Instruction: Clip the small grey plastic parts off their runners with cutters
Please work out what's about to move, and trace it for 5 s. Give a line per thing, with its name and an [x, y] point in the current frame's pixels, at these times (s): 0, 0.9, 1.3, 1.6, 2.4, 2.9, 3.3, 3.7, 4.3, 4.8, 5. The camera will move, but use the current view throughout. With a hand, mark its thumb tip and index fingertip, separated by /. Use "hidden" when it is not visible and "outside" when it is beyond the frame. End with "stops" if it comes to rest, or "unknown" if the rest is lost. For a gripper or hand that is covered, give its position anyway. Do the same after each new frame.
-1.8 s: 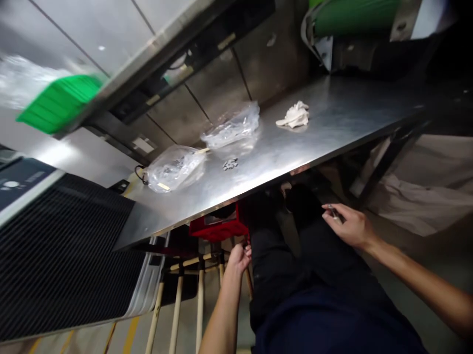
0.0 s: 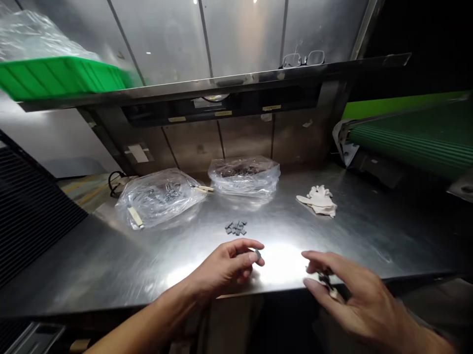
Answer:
small metal cutters: [325, 281] [257, 218] [254, 222] [253, 222] [252, 224] [252, 224] [252, 223] [252, 223] [259, 214] [256, 219] [255, 219]
handful of small grey plastic parts: [257, 255] [244, 217] [245, 222] [245, 222] [246, 222] [246, 221] [246, 222] [246, 222] [244, 219] [240, 216] [241, 215]
left hand: [260, 258]/[263, 251] [245, 216]/[251, 217] [247, 219]/[252, 229] [248, 219]/[253, 229] [249, 219]/[254, 227] [247, 220]/[253, 221] [246, 221]/[253, 221] [247, 220]/[253, 222] [245, 217]/[249, 217] [241, 213]/[241, 216] [240, 212]/[241, 219]
right hand: [311, 279]/[302, 258] [259, 218]/[252, 214] [255, 221]/[252, 221] [256, 220]/[252, 220] [259, 221]/[253, 224] [259, 221]/[254, 224] [259, 219]/[253, 222] [259, 219]/[255, 224] [261, 214]/[256, 211] [258, 219]/[254, 219] [257, 220]/[253, 219]

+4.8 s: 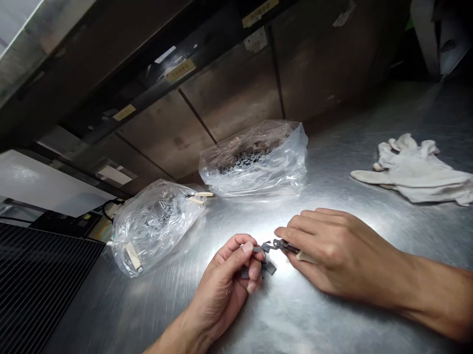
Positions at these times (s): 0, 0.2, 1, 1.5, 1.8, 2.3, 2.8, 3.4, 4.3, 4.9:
small metal cutters: [285, 246] [283, 246] [279, 253] [276, 249] [276, 249] [276, 249] [276, 249] [274, 250] [276, 243] [285, 221]
left hand: [254, 243]/[256, 248] [253, 241]/[258, 254] [257, 241]/[268, 257] [262, 246]/[269, 257] [262, 247]/[267, 256] [263, 247]/[266, 255] [261, 248]/[266, 242] [261, 247]/[267, 244] [259, 247]/[265, 245] [260, 252]/[264, 238]
right hand: [289, 247]/[281, 245] [288, 248]/[279, 246] [286, 252]/[279, 251] [291, 243]/[283, 248] [294, 243]/[282, 247] [298, 244]/[280, 244] [297, 246]/[282, 247] [286, 248]/[278, 250] [287, 244]/[278, 242] [289, 224]/[282, 219]

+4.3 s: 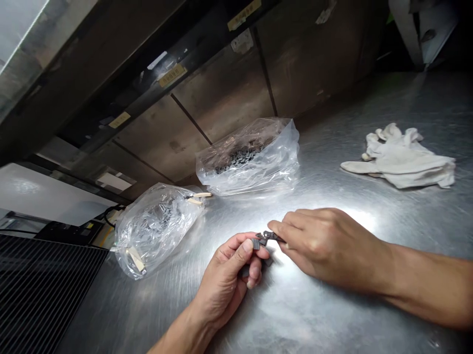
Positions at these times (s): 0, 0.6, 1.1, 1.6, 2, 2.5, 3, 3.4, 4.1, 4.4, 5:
small metal cutters: [272, 236] [280, 215] [287, 221] [277, 244] [270, 246] [270, 248] [279, 239] [275, 245] stops
left hand: [254, 241]/[261, 239] [256, 245]/[260, 232] [255, 247]/[257, 231] [254, 243]/[258, 241] [253, 243]/[256, 242] [254, 244]/[255, 243] [254, 241]/[259, 240] [254, 241]/[261, 239] [259, 244]/[258, 238] [263, 248]/[260, 241] [263, 249]/[261, 241]
right hand: [283, 236]/[274, 236] [284, 218]/[277, 213] [288, 228]/[277, 219] [279, 244]/[268, 240] [277, 246]/[272, 247] [277, 249]/[274, 250] [281, 238]/[280, 244] [280, 244]/[280, 246] [286, 242]/[285, 249] [287, 245]/[288, 251] [285, 246]/[288, 252]

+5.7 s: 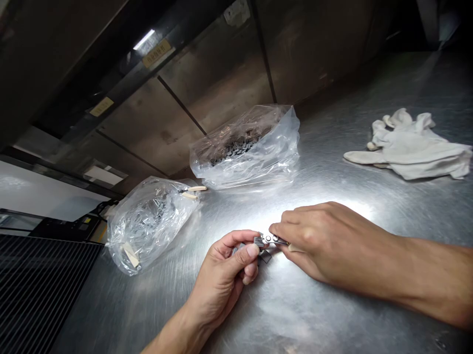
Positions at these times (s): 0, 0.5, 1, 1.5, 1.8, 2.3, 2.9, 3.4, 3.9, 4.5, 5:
small metal cutters: [277, 241] [277, 242] [276, 241] [278, 241] [280, 224] [278, 242] [276, 242] [275, 242] [275, 235] [285, 221] [277, 252]
handful of small grey plastic parts: [259, 243] [259, 243] [259, 243] [260, 244] [260, 243] [260, 242] [260, 243] [260, 243] [260, 243] [258, 242] [232, 254]
left hand: [260, 245]/[258, 238] [261, 246]/[259, 238] [261, 246]/[259, 240] [262, 246]/[261, 237] [263, 247]/[262, 237] [262, 246]/[263, 237] [264, 247]/[265, 237] [264, 247]/[264, 236] [263, 246]/[263, 236] [257, 242]/[260, 234] [232, 236]/[238, 236]
right hand: [285, 241]/[287, 247] [288, 242]/[289, 248] [288, 242]/[289, 249] [290, 240]/[291, 249] [287, 228]/[291, 235] [284, 240]/[285, 247] [283, 243]/[286, 249] [284, 242]/[285, 249] [284, 235]/[286, 243] [283, 231]/[293, 242] [276, 258]/[276, 258]

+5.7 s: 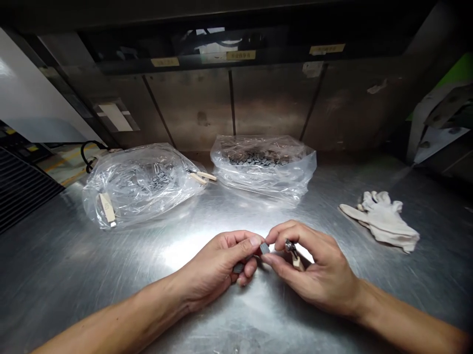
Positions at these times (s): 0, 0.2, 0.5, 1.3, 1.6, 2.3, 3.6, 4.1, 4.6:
small metal cutters: [293, 252] [291, 253] [285, 250] [274, 250] [273, 250] [273, 251] [284, 242] [281, 245] [281, 250]
left hand: [263, 236]/[266, 254] [264, 239]/[267, 249] [264, 242]/[267, 242] [268, 246]/[267, 241] [268, 245]/[267, 242] [268, 246]/[267, 243] [262, 243]/[265, 240] [264, 247]/[263, 243] [267, 249]/[263, 238]
right hand: [272, 255]/[278, 255] [271, 255]/[278, 254] [271, 255]/[275, 251] [279, 256]/[274, 255] [279, 255]/[274, 256] [280, 258]/[273, 260] [286, 246]/[280, 251] [283, 248]/[276, 251] [281, 252]/[273, 252]

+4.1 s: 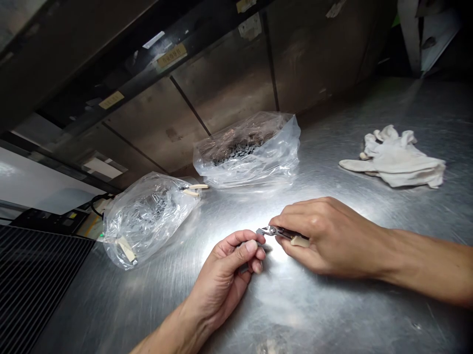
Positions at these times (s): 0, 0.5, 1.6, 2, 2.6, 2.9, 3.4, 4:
small metal cutters: [282, 233] [282, 239] [269, 243] [267, 243] [266, 243] [266, 243] [274, 239] [272, 241]
right hand: [283, 236]/[280, 240] [282, 241]/[276, 242] [278, 245]/[276, 247] [277, 246]/[275, 249] [276, 246]/[275, 249] [275, 246]/[273, 248] [282, 240]/[281, 244] [282, 242]/[280, 245]

